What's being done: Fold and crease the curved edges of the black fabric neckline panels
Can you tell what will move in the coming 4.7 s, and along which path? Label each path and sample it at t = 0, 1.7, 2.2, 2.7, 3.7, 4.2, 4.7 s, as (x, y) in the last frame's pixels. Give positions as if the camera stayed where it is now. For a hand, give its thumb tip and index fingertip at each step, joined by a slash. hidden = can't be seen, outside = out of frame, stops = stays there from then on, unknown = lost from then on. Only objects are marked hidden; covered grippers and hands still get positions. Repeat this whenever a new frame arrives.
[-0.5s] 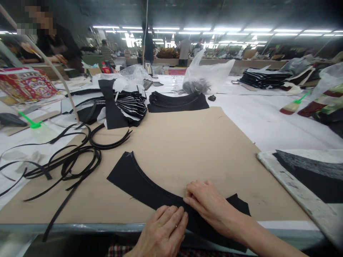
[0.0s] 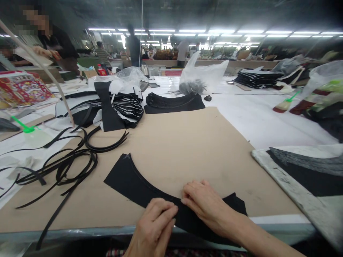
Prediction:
black neckline panel with folded edge: (170, 207) (207, 193) (193, 171) (199, 177) (206, 163) (195, 159) (199, 165)
right hand: (185, 198)/(188, 205) (222, 200)/(224, 208) (242, 171)/(232, 167) (244, 174)/(245, 174) (240, 180)/(235, 172) (242, 171)/(237, 165) (236, 160)/(230, 153)

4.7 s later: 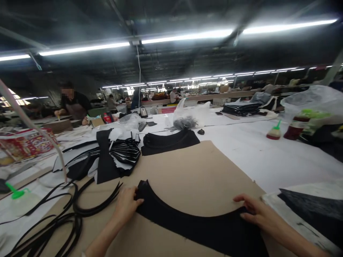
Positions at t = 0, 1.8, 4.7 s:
black neckline panel with folded edge: (198, 230) (176, 145) (176, 145)
black neckline panel with glued edge: (319, 213) (319, 213) outside
right hand: (244, 215)/(234, 202) outside outside

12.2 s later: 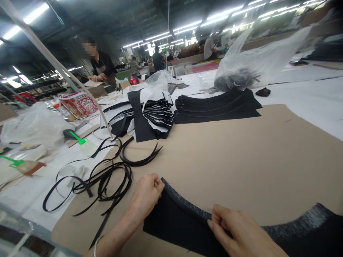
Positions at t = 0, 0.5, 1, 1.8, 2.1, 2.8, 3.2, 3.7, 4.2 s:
thin curved black strip: (205, 222) (212, 227) (212, 227) (215, 227) (217, 224) (227, 228) (227, 228) (228, 231) (226, 231)
left hand: (161, 185)/(161, 190) (161, 185)/(161, 191) (159, 185)/(160, 192) (163, 187)/(164, 185) (202, 240)/(216, 226) (201, 240)/(219, 232) (210, 248)/(223, 233) (212, 252)/(233, 242) (210, 250)/(232, 242)
right hand: (212, 219)/(217, 235) (214, 220)/(215, 233) (213, 220)/(214, 231) (215, 220)/(216, 228) (222, 222)/(222, 223) (262, 236)/(269, 254) (257, 234)/(264, 246) (259, 235)/(266, 249) (259, 236)/(264, 249)

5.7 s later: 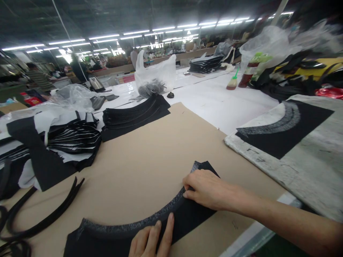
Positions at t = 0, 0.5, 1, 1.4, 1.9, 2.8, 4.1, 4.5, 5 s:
black neckline panel with glued edge: (158, 227) (158, 227) (158, 227) (158, 227) (158, 227) (158, 227) (157, 225) (148, 231) (147, 231)
thin curved black strip: (150, 226) (150, 226) (151, 226) (161, 219) (163, 217) (164, 215) hidden hidden hidden
right hand: (189, 192)/(191, 195) (188, 191)/(191, 195) (186, 193)/(192, 192) (196, 180)/(197, 177) (198, 175)/(197, 175) (200, 170)/(200, 171) (110, 228)/(107, 219) (87, 234)/(86, 233) (88, 231)/(80, 237)

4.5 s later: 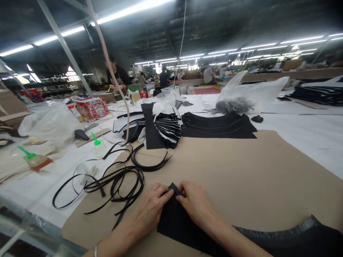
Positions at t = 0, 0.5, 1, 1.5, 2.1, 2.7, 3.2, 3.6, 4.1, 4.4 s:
black neckline panel with glued edge: (222, 239) (216, 234) (214, 231) (211, 228) (212, 230) (238, 241) (246, 245) (252, 248) (251, 246) (247, 238)
left hand: (163, 198)/(177, 193) (162, 199)/(175, 192) (164, 199)/(174, 191) (160, 195)/(170, 190) (157, 197)/(169, 189) (159, 189)/(166, 188) (178, 198)/(187, 203) (175, 199)/(185, 204) (180, 201)/(191, 209) (181, 202)/(191, 208)
right hand: (181, 197)/(180, 196) (182, 195)/(176, 196) (185, 201)/(175, 194) (184, 202)/(174, 190) (182, 202)/(168, 184) (188, 206)/(185, 201) (196, 208)/(190, 204) (199, 212)/(195, 210) (201, 212)/(193, 209) (201, 211)/(193, 212)

